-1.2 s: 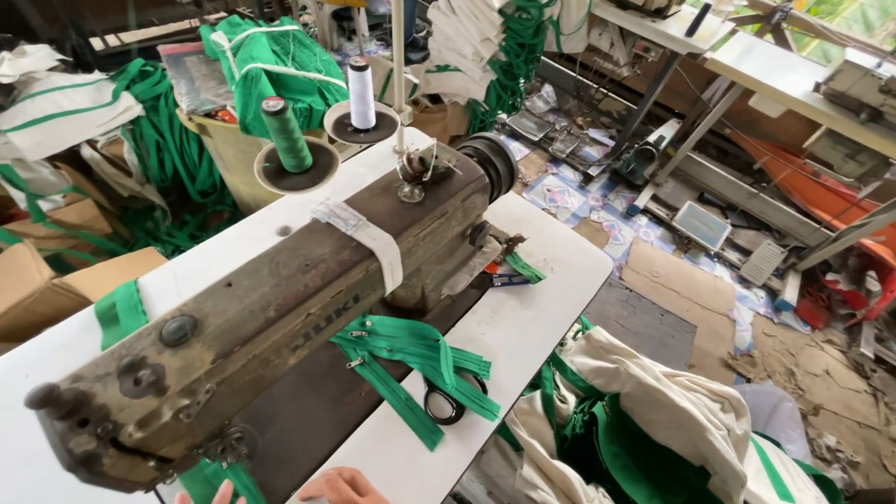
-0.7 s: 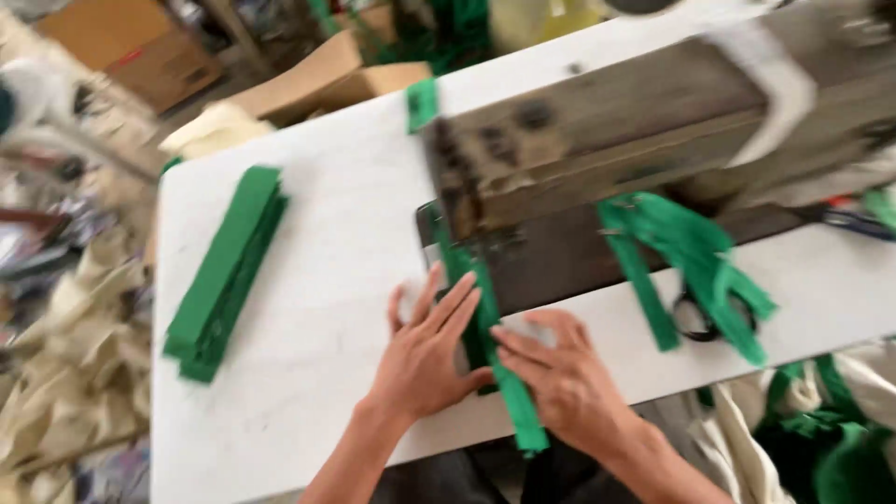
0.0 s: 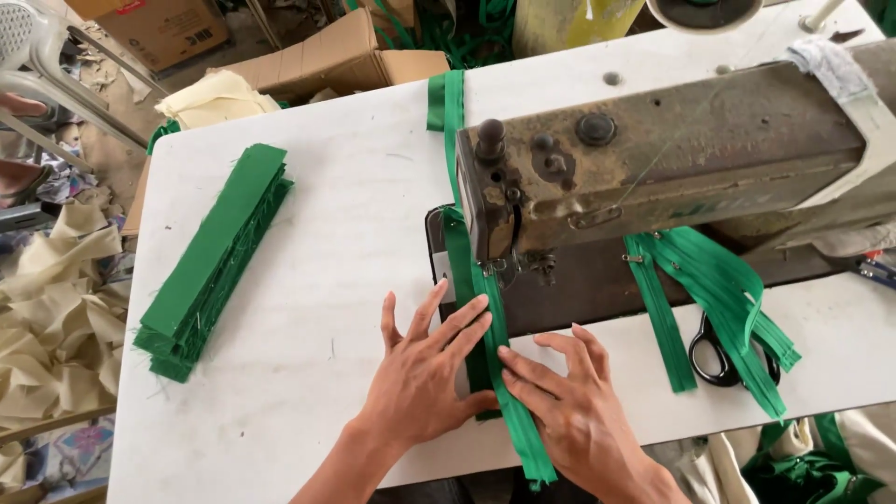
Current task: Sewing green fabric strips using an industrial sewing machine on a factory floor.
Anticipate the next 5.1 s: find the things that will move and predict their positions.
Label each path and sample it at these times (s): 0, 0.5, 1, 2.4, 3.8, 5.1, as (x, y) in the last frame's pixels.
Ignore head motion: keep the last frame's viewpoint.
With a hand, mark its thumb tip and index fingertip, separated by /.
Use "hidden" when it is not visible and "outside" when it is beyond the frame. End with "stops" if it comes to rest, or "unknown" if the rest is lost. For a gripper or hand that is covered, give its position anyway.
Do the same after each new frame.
green zipper: (504, 364) (488, 298) (486, 289) (482, 296) (469, 268) (488, 298)
dark green fabric strip: (463, 287) (458, 257) (453, 239) (451, 227) (449, 213) (455, 246)
left hand: (502, 398)/(488, 317) (493, 348)/(484, 296) (493, 325)/(477, 282) (483, 318)/(479, 304) (478, 287)/(463, 289) (453, 347)/(477, 302)
right hand: (521, 393)/(503, 373) (523, 350)/(496, 323) (508, 329)/(500, 314) (506, 303)/(496, 301) (494, 278)/(503, 273) (499, 353)/(497, 328)

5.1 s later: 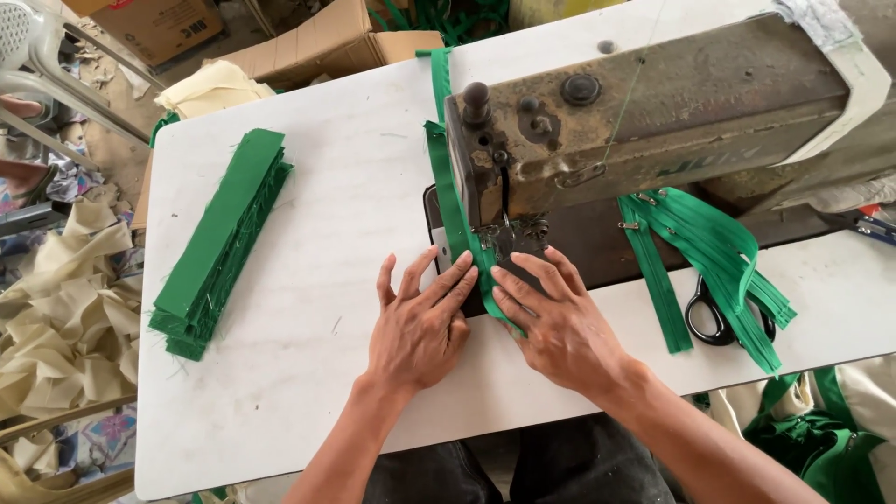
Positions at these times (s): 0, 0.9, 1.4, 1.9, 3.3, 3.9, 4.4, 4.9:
green zipper: (484, 266) (489, 277) (493, 278) (496, 283) (499, 291) (499, 290) (494, 303) (494, 293)
dark green fabric strip: (451, 217) (453, 216) (458, 236) (470, 284) (476, 291) (474, 292) (467, 268) (469, 259)
left hand: (452, 314)/(475, 271) (469, 283)/(481, 263) (501, 299)/(484, 263) (500, 294)/(484, 258) (504, 304)/(489, 271) (501, 298)/(486, 267) (503, 311)/(486, 289) (498, 304)/(491, 275)
right hand: (496, 318)/(493, 294) (474, 345)/(492, 278) (773, 242)/(858, 187) (773, 248)/(844, 200) (786, 259)/(848, 202) (770, 259)/(815, 221) (761, 252)/(813, 218) (783, 252)/(861, 192)

